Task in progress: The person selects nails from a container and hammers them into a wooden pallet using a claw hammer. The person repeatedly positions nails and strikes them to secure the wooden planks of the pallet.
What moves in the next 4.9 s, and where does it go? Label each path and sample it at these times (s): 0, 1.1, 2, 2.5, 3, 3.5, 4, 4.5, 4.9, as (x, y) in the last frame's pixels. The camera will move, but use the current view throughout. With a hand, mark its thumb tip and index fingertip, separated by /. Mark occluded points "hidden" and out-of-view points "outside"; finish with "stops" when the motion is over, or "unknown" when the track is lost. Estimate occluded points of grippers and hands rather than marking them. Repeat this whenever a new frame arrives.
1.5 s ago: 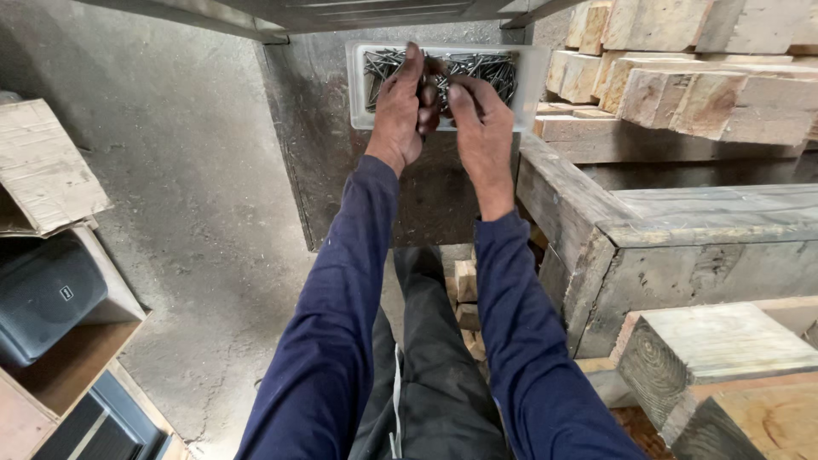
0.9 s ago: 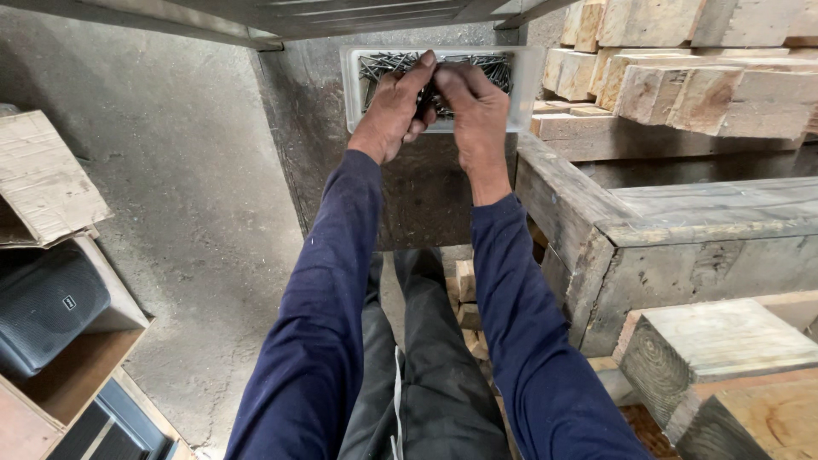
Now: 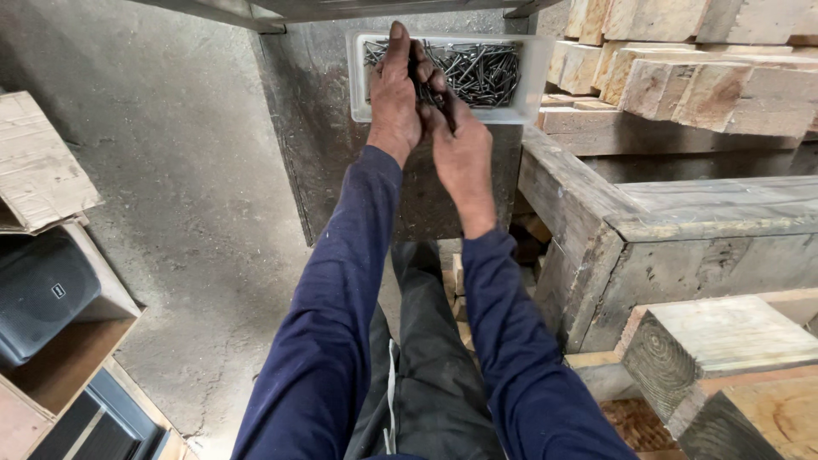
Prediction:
handful of dark nails: (423, 84) (438, 88) (473, 129) (576, 379) outside outside outside outside outside
left hand: (394, 30)/(414, 59) (426, 46)/(447, 59) (514, 143)/(503, 126) (646, 427)/(662, 383) outside outside outside outside outside
right hand: (434, 115)/(438, 101) (448, 126)/(458, 110) (540, 130)/(494, 122) (610, 331)/(562, 291) outside outside outside outside outside

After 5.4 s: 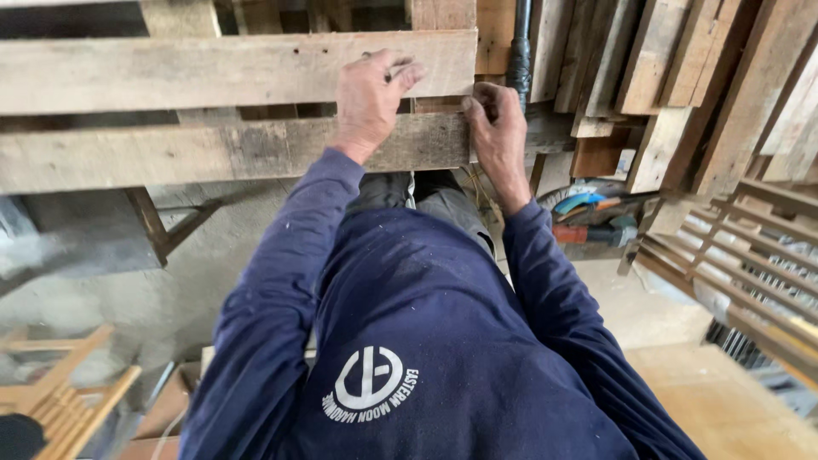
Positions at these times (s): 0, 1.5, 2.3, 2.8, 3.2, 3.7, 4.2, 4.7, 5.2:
claw hammer with black grip: (521, 38) (521, 38) (521, 38) (521, 38) (524, 21) (518, 125) (504, 101) (662, 135) (611, 193)
handful of dark nails: (387, 77) (401, 109) (399, 90) (442, 52) (435, 29) (437, 28) (432, 26) (427, 23) outside
left hand: (426, 66)/(412, 54) (394, 81)/(400, 61) (395, 56)/(404, 48) (463, 31)/(470, 45) (462, 24)/(453, 28) (468, 28)/(460, 25) (463, 41)/(449, 41) (438, 10)/(441, 1) outside
right hand: (469, 102)/(480, 90) (469, 93)/(474, 75) (421, 88)/(428, 81) (470, 66)/(473, 68) (512, 67)/(540, 43) (501, 168)/(497, 174) (493, 154)/(500, 158) (543, 156)/(552, 139) (534, 132)/(518, 137)

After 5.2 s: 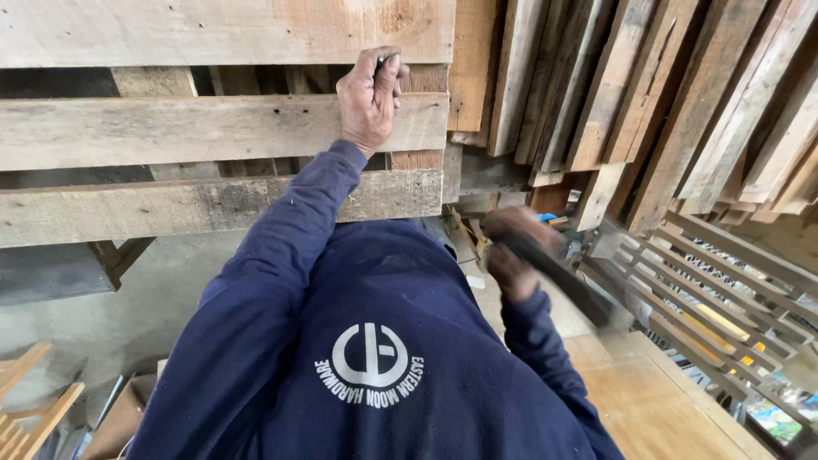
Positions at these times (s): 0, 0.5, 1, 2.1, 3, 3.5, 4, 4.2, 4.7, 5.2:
claw hammer with black grip: (565, 279) (509, 187) (490, 146) (468, 106) (478, 106) (527, 55) outside (703, 153) (603, 120) (487, 86)
handful of dark nails: (380, 70) (375, 65) (370, 48) (368, 0) (416, 4) (421, 13) outside outside outside outside
left hand: (393, 63)/(399, 57) (383, 59)/(383, 33) (388, 43)/(389, 28) outside/(389, 4) (445, 2)/(436, 1) (429, 0)/outside outside outside outside outside
right hand: (505, 224)/(490, 223) (475, 203)/(474, 202) (470, 186)/(470, 196) (456, 147)/(462, 157) (463, 158)/(466, 169) (505, 117)/(505, 124) (567, 123)/(563, 97) (505, 115)/(510, 100) (490, 120)/(488, 118) (473, 136)/(477, 131)

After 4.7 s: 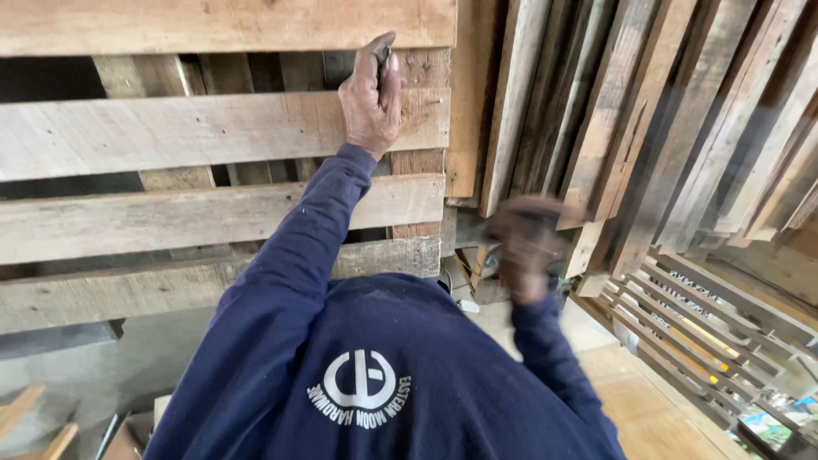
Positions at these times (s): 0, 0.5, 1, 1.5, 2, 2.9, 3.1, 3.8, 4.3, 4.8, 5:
claw hammer with black grip: (582, 217) (479, 178) (497, 92) (475, 110) (483, 100) (495, 62) (676, 80) (491, 61) (482, 51) (475, 81) (489, 86)
handful of dark nails: (382, 66) (372, 19) (374, 3) outside outside outside outside outside outside (386, 11) (389, 8)
left hand: (390, 60)/(390, 36) (392, 8)/(390, 22) outside outside outside outside outside outside outside outside outside
right hand: (484, 209)/(482, 203) (468, 217)/(472, 210) (474, 143)/(478, 152) (462, 151)/(474, 161) (463, 145)/(466, 154) (489, 123)/(486, 130) (593, 138)/(578, 112) (512, 121)/(501, 118) (478, 113)/(472, 113) (468, 130)/(472, 141) (475, 148)/(478, 156)

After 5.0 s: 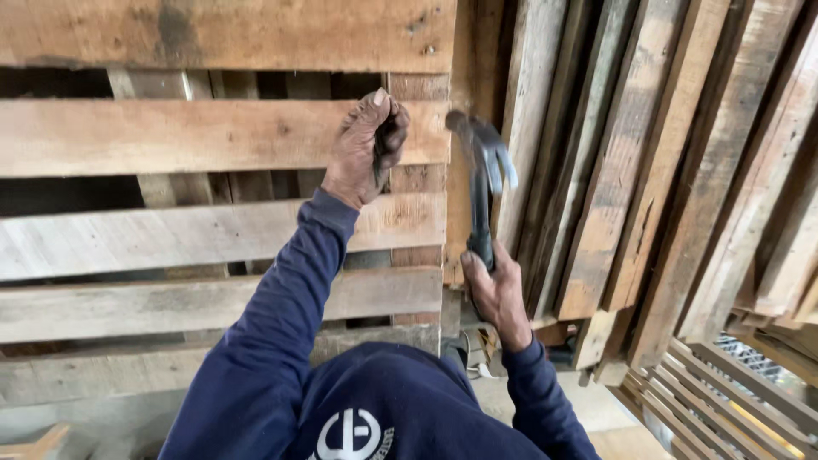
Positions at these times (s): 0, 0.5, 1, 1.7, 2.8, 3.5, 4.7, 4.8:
claw hammer with black grip: (481, 198) (442, 212) (474, 202) (486, 241) (456, 213) (503, 285) (531, 320) outside
handful of dark nails: (382, 143) hidden hidden hidden (372, 181) hidden (378, 250) (380, 256)
left hand: (379, 96)/(388, 111) outside outside/(385, 7) (438, 145)/(436, 139) (379, 161)/(375, 140) (382, 208)/(396, 207) (376, 219)/(395, 225) (378, 232)/(396, 232)
right hand: (465, 256)/(471, 261) (450, 242)/(456, 234) (472, 244)/(470, 238) (461, 278)/(461, 281) (459, 259)/(461, 264) (470, 318)/(466, 318) (501, 390)/(485, 381) (534, 458)/(507, 417)

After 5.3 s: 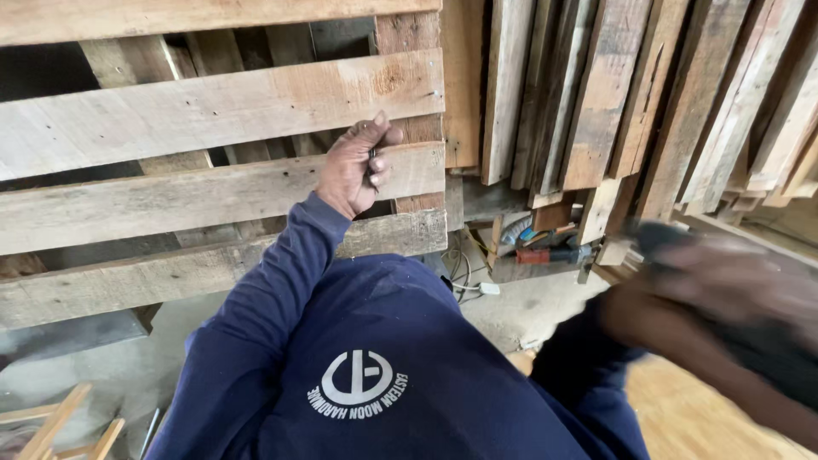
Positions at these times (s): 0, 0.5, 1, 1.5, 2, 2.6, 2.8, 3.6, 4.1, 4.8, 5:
claw hammer with black grip: (767, 345) (691, 340) (477, 175) (475, 238) (480, 235) (535, 272) (502, 246) (554, 316) (466, 249) (196, 252) (188, 257)
handful of dark nails: (372, 164) (345, 153) (360, 164) (406, 192) hidden hidden hidden hidden hidden (35, 275) (1, 288)
left hand: (375, 121)/(385, 133) (362, 148)/(370, 143) (380, 156)/(387, 148) (430, 183)/(419, 189) (415, 189)/(406, 191) (436, 193)/(435, 185) (431, 190)/(430, 180) (358, 144)/(357, 151) (368, 142)/(372, 133) outside/(0, 231) outside
right hand: (587, 257)/(580, 227) (535, 231)/(524, 215) (468, 218)/(465, 213) (480, 274)/(479, 272) (485, 281)/(488, 283) (506, 315)/(496, 300) (507, 298)/(501, 296) (527, 309)/(509, 297) (472, 289)/(468, 291) (215, 302)/(231, 295) (207, 297)/(228, 288)

